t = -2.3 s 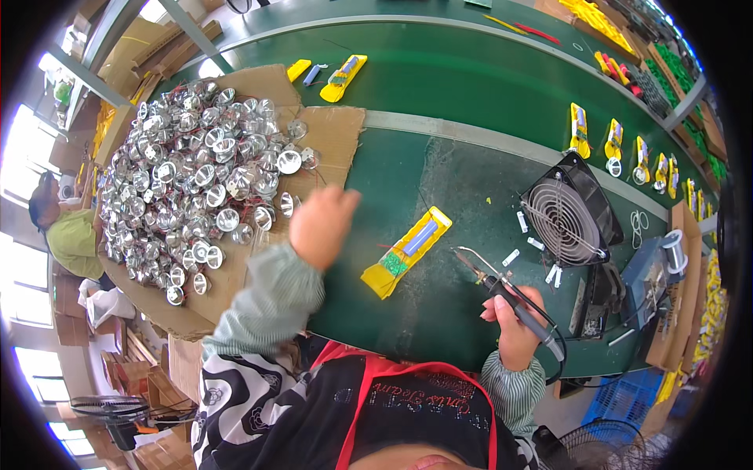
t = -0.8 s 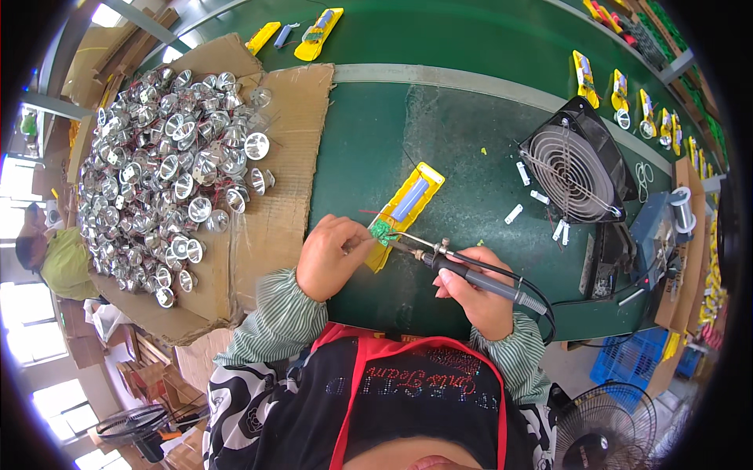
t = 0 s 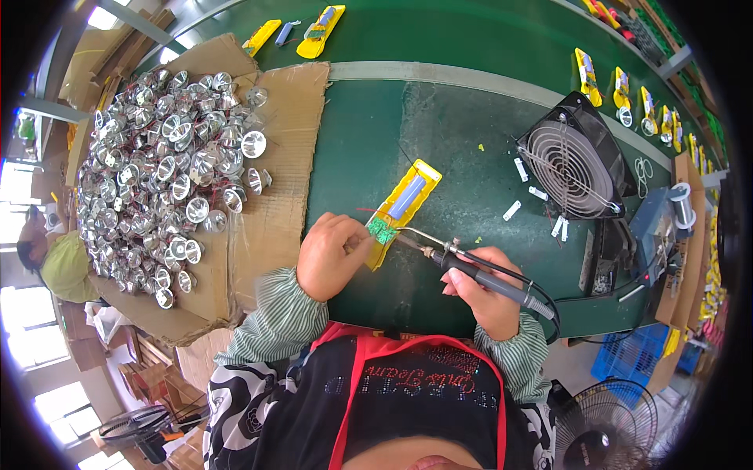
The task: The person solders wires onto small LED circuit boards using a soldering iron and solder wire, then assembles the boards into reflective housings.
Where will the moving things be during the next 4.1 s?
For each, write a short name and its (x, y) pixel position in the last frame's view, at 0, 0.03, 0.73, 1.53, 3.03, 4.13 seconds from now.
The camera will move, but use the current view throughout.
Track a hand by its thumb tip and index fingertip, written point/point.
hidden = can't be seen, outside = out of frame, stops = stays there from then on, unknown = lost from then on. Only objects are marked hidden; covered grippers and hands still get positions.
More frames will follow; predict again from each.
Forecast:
soldering iron: (480, 276) (479, 277) (464, 268) (496, 268) (522, 254) (510, 279)
yellow flashlight housing with circuit board: (399, 211) (400, 212) (398, 211) (400, 212) (572, 56) (572, 56)
yellow flashlight housing with circuit board: (320, 32) (320, 32) (320, 32) (320, 32) (359, 33) (391, 211)
silver LED reflector with wires: (351, 244) (351, 244) (343, 244) (344, 254) (569, 82) (569, 82)
left hand: (367, 243)/(360, 242) (367, 243)/(360, 242) (363, 242)/(357, 241) (366, 252)/(357, 241) (358, 43)/(353, 10) (263, 121)/(259, 118)
right hand: (458, 274)/(462, 257) (456, 274)/(460, 258) (438, 266)/(442, 253) (474, 266)/(480, 252) (503, 245)/(507, 236) (490, 273)/(498, 258)

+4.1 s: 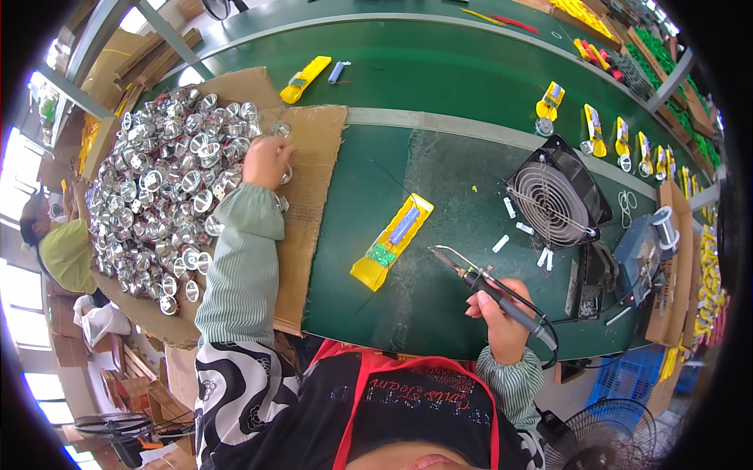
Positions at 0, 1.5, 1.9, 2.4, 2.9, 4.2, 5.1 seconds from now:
soldering iron: (499, 301) (455, 290) (464, 292) (471, 299) (473, 300) (458, 295) (477, 297)
silver LED reflector with wires: (284, 173) (357, 260) (357, 260) (349, 271) (352, 277) hidden (361, 277)
left hand: (286, 152)/(282, 149) (366, 264)/(362, 262) (366, 263)/(362, 263) (338, 265)/(338, 254) (340, 312)/(358, 291) (366, 271)/(362, 271) (350, 272)/(346, 271)
right hand: (481, 296)/(487, 283) (431, 288)/(434, 279) (440, 291)/(445, 279) (447, 297)/(451, 286) (449, 298)/(454, 285) (433, 294)/(437, 283) (454, 290)/(455, 285)

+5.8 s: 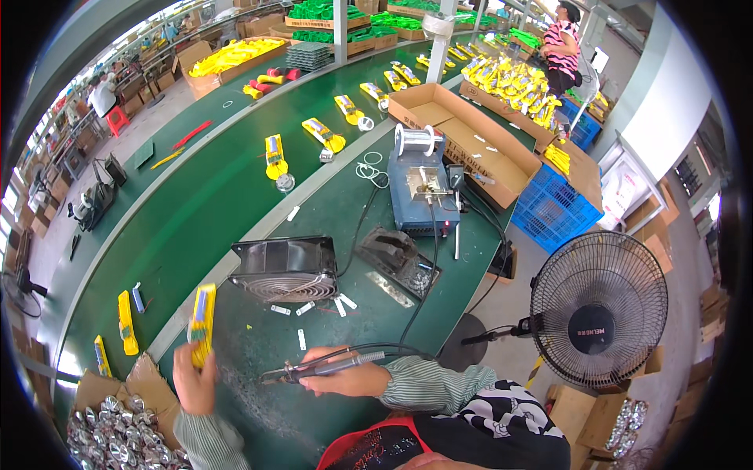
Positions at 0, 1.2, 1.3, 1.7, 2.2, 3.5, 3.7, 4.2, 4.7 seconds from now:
soldering iron: (327, 368) (322, 357) (318, 358) (320, 357) (323, 349) (321, 349) (321, 349) (324, 350) (328, 354)
yellow flashlight housing with circuit board: (202, 324) (234, 182) stops
yellow flashlight housing with circuit board: (127, 322) (127, 322) (127, 322) (127, 322) (127, 322) (127, 322) (127, 322) (155, 291) (147, 297)
blue cylindrical battery: (138, 300) (134, 290) (119, 295) (130, 306) (136, 293) (135, 285) (135, 287) (145, 280) (141, 285)
left hand: (210, 357)/(197, 345) (132, 298)/(129, 301) (120, 303)/(116, 306) (124, 314)/(120, 319) (136, 292)/(133, 313) (133, 292)/(131, 300) (135, 286)/(132, 295) (145, 288)/(142, 290) (152, 309)/(125, 295)
right hand: (305, 382)/(305, 377) (298, 367)/(301, 364) (296, 369)/(299, 365) (294, 369)/(297, 366) (306, 363)/(308, 354) unknown

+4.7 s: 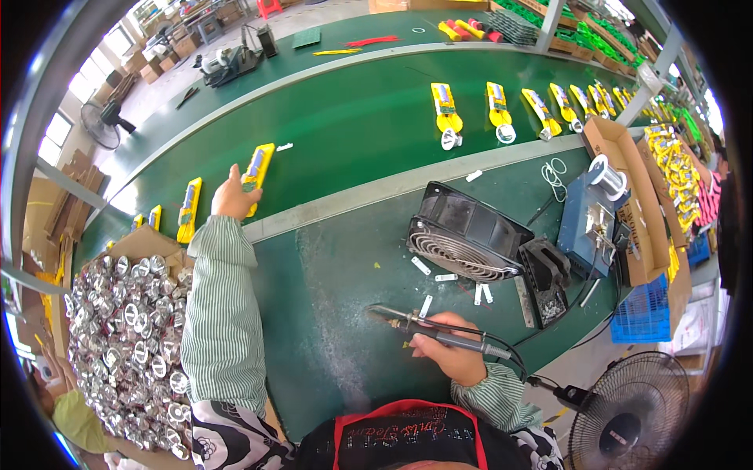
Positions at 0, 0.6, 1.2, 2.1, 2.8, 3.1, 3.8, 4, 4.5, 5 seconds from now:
soldering iron: (445, 337) (444, 350) (435, 374) (397, 377) (395, 377) (394, 376) (400, 379) (394, 378) (388, 373) (402, 377)
yellow flashlight housing with circuit board: (255, 176) (316, 347) stops
blue cylindrical battery: (258, 163) (324, 333) stops
silver LED reflector with wires: hidden (186, 307) (219, 339) (282, 388) stops
left hand: (259, 192)/(232, 166) (329, 377)/(311, 344) (220, 303)/(218, 300) (305, 375)/(301, 375) stops
right hand: (417, 342)/(418, 328) (429, 355)/(432, 341) (412, 378)/(416, 364) (372, 384)/(373, 371) (370, 384)/(371, 371) (370, 383)/(371, 370) (374, 388)/(374, 372) (370, 384)/(371, 370) (365, 380)/(366, 368) (376, 384)/(376, 369)

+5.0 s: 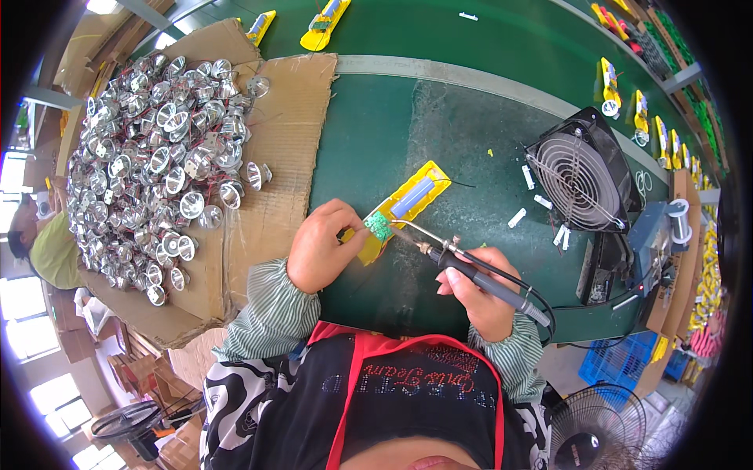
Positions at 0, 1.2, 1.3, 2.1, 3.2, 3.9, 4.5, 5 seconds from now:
soldering iron: (482, 280) (527, 256) (527, 255) (529, 270) (510, 289) (473, 267) (468, 260) (485, 273)
yellow flashlight housing with circuit board: (325, 23) (325, 23) (325, 23) (413, 165) (401, 202) stops
silver LED reflector with wires: (344, 235) (577, 91) stops
silver LED reflector with wires: hidden hidden hidden hidden (289, 160) (350, 230) stops
left hand: (362, 235)/(356, 231) (500, 51)/(498, 27) (475, 39)/(472, 16) (392, 203)/(400, 149) (294, 147)/(292, 142) (366, 224)/(360, 219) stops
right hand: (451, 275)/(457, 260) (513, 255)/(519, 248) (512, 254)/(518, 248) (514, 265)/(520, 254) (486, 282)/(491, 270) (445, 264)/(450, 251) (440, 259)/(443, 246) (458, 267)/(462, 255)

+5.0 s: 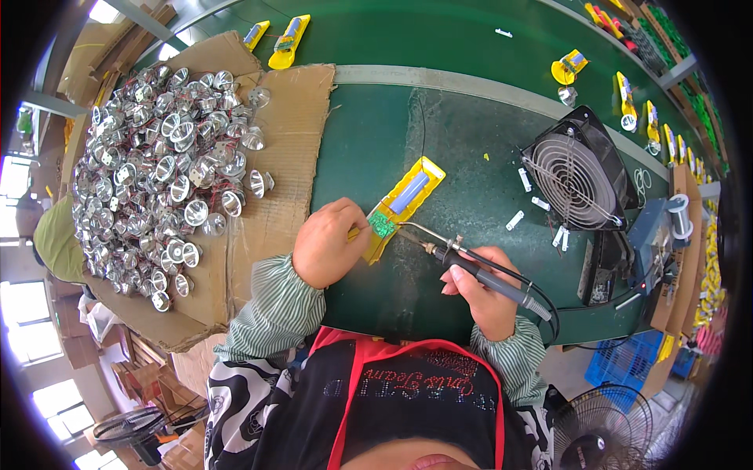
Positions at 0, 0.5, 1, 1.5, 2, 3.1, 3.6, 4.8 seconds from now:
soldering iron: (482, 276) (491, 280) (488, 281) (474, 275) (469, 269) (507, 276) (517, 258) (528, 278)
yellow flashlight housing with circuit board: (399, 207) (399, 207) (399, 207) (399, 207) (399, 207) (415, 171) (508, 30) (524, 32)
yellow flashlight housing with circuit board: (288, 42) (288, 42) (288, 42) (288, 42) (288, 42) (288, 42) (288, 42) (409, 200)
silver LED reflector with wires: (351, 235) (342, 257) (323, 242) (352, 246) hidden (377, 227) (503, 60) (507, 57)
left hand: (364, 231)/(358, 228) (350, 273)/(361, 256) (351, 243)/(350, 233) (365, 242)/(361, 240) (366, 241)/(361, 241) (381, 222)/(376, 171) (496, 54)/(480, 30) (400, 233)/(404, 184)
right hand: (455, 271)/(460, 259) (463, 277)/(467, 263) (459, 276)/(465, 262) (445, 273)/(450, 257) (439, 269)/(444, 256) (481, 267)/(482, 257) (497, 255)/(501, 246) (509, 270)/(516, 259)

